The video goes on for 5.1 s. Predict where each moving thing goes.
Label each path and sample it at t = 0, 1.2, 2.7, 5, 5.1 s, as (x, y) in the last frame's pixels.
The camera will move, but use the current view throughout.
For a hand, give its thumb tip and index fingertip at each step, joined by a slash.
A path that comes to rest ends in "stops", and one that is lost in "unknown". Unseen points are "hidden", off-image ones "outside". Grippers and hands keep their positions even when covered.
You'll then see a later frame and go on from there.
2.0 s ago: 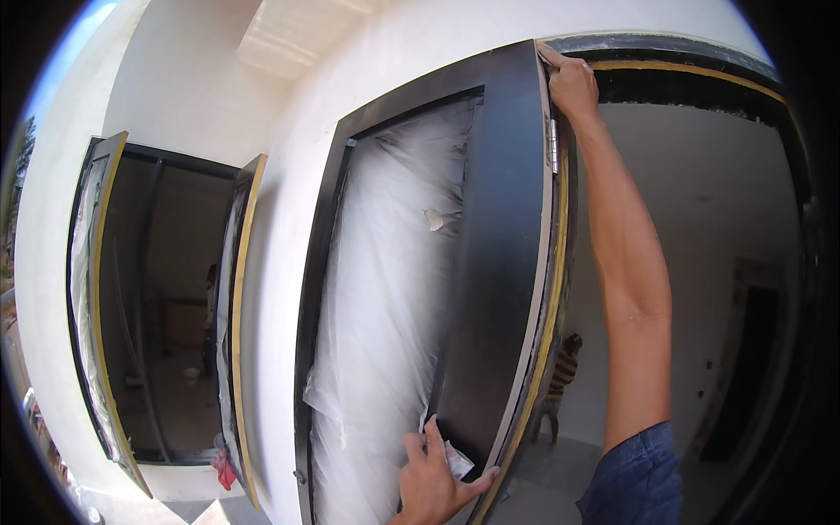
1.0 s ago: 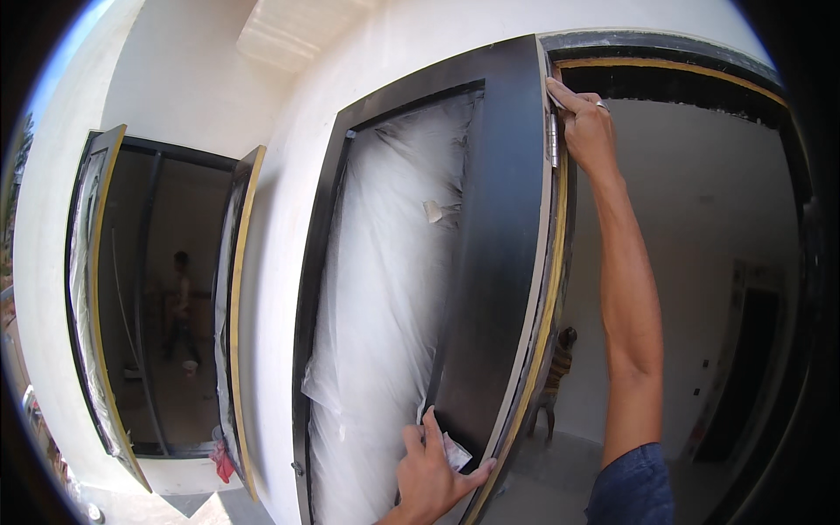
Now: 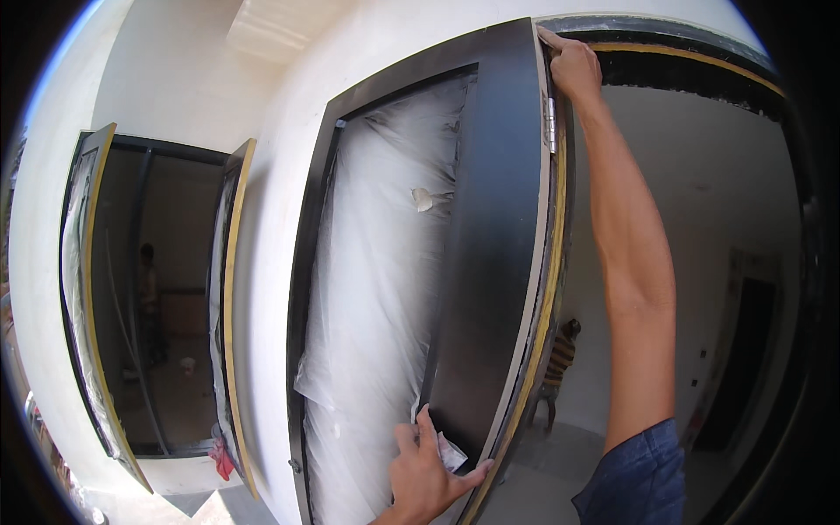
flat folded piece of sandpaper: (542, 38) (546, 57) (540, 26) (578, 96) (601, 112)
right hand: (558, 49)/(540, 26) (561, 65)/(542, 40) (551, 40)/(535, 18) (593, 114)/(580, 86) (606, 131)/(598, 103)

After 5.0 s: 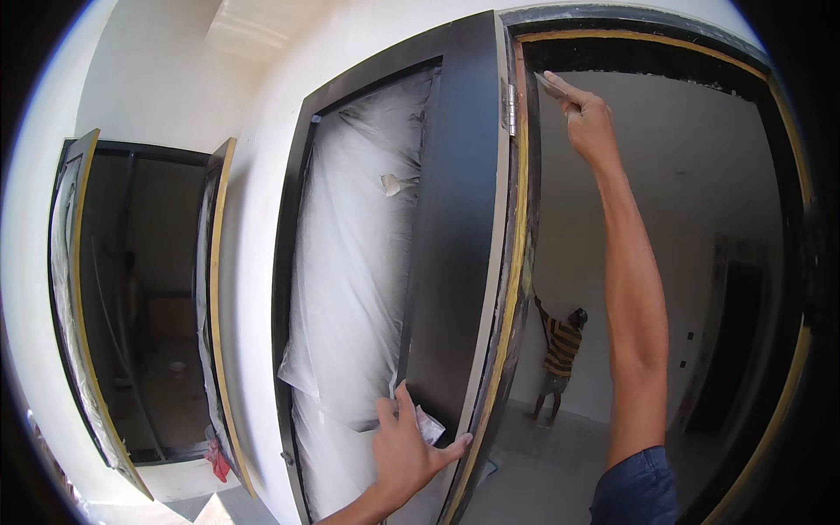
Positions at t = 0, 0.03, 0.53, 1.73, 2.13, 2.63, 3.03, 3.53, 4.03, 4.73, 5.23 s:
dark door with plastic-covered panel: (371, 278) (375, 280) (379, 302) (350, 490) (350, 490) (350, 490) (350, 490) (429, 515) (412, 486) (346, 372) (314, 335)
flat folded piece of sandpaper: (549, 85) (572, 100) (458, 519) outside outside outside outside outside outside (512, 499) (545, 313)
curled piece of sandpaper: (429, 425) (429, 425) (396, 448) outside outside outside outside (410, 505) (412, 504) (392, 496) (394, 499)
left hand: (466, 442)/(398, 388) (466, 442)/(399, 387) (438, 458)/(390, 407) outside outside outside outside (451, 511)/(402, 467) (445, 503)/(397, 459) (432, 497)/(370, 461) (438, 493)/(367, 465)
right hand: (565, 101)/(551, 76) (578, 117)/(569, 91) (465, 518)/(464, 509) outside outside outside outside outside outside (518, 497)/(510, 491) (549, 314)/(541, 308)

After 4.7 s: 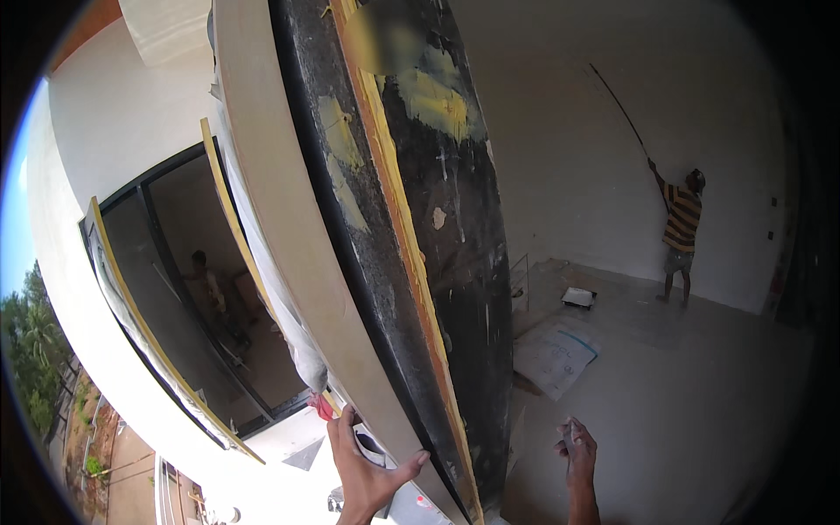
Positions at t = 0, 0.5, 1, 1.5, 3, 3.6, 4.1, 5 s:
dark door with plastic-covered panel: (299, 308) (261, 277) (279, 245) (289, 222) (287, 230) (274, 242) (254, 252) (248, 258)
flat folded piece of sandpaper: (570, 432) (559, 161) outside outside outside outside outside hidden
right hand: (575, 432)/(570, 418) (565, 162)/(553, 154) outside unknown

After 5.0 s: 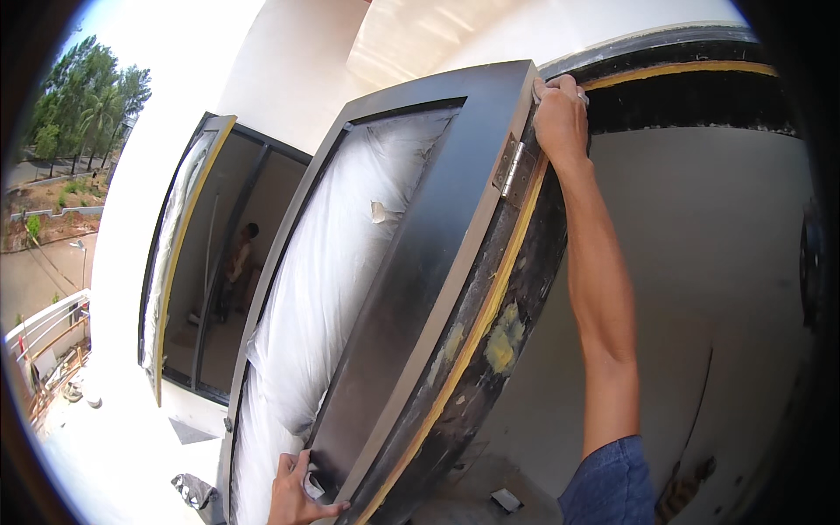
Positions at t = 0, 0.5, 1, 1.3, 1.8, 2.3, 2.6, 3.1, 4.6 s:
flat folded piece of sandpaper: (539, 89) (536, 91) (546, 85) (542, 87) (536, 84) (528, 98) (530, 99) (543, 72) (529, 84)
right hand: (540, 87)/(542, 89) (540, 92)/(538, 86) (544, 92)/(538, 77) (543, 94)/(534, 76) (540, 90)/(533, 74) (536, 99)/(530, 80) (534, 96)/(530, 86) (536, 86)/(534, 70) (536, 95)/(535, 79)

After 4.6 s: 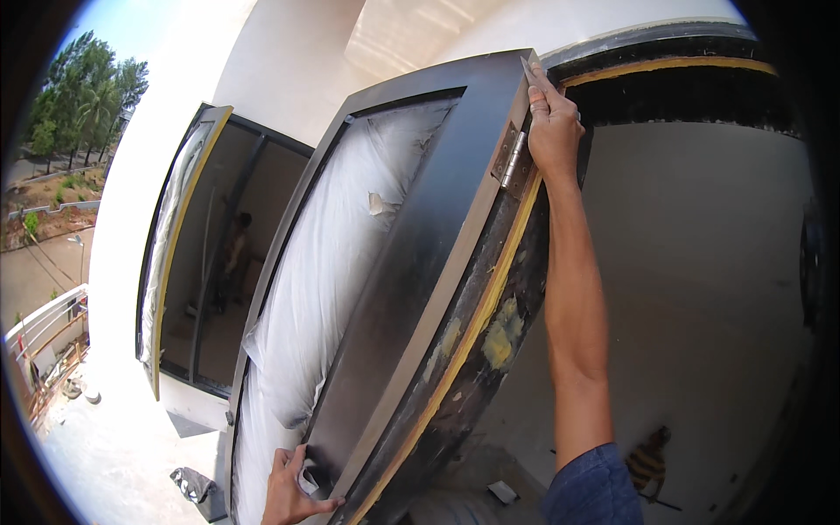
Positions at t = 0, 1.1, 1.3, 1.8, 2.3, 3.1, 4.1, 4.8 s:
flat folded piece of sandpaper: (532, 74) (536, 91) (543, 86) (538, 91) (534, 97) (537, 82) (544, 78) (546, 77)
right hand: (539, 85)/(538, 69) (540, 105)/(534, 86) (544, 100)/(538, 80) (550, 99)/(540, 78) (543, 110)/(536, 91) (547, 91)/(538, 86) (556, 88)/(545, 75) (554, 95)/(542, 74)

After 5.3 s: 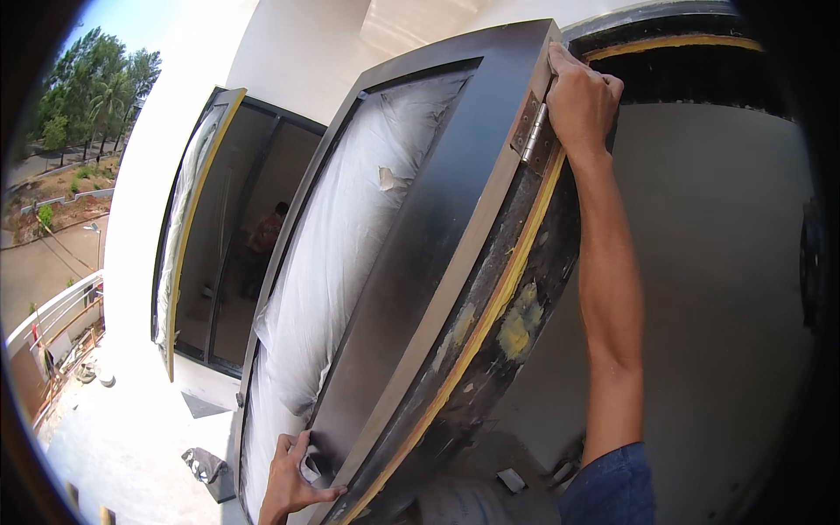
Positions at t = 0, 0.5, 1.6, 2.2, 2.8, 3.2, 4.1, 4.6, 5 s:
dark door with plastic-covered panel: (337, 294) (336, 292) (337, 291) (334, 293) (337, 298) (338, 296) (347, 313) (344, 296) (344, 292)
flat folded piece of sandpaper: (554, 55) (553, 52) (556, 45) (553, 43) (562, 40) (563, 44) (500, 401) stops
curled piece of sandpaper: (311, 465) (308, 463) (309, 463) (310, 464) (311, 465) (311, 466) (261, 398) hidden hidden
left hand: (345, 494)/(310, 440) (344, 495)/(307, 438) (341, 494)/(306, 437) (343, 492)/(307, 439) (346, 493)/(311, 437) (344, 493)/(308, 438) (289, 382)/(298, 340) (508, 21)/(541, 45) (499, 23)/(539, 56)
right hand: (565, 67)/(555, 52) (569, 68)/(554, 47) (566, 57)/(555, 44) (560, 58)/(553, 41) (572, 51)/(560, 33) (567, 62)/(558, 44) (505, 417)/(502, 398) stops

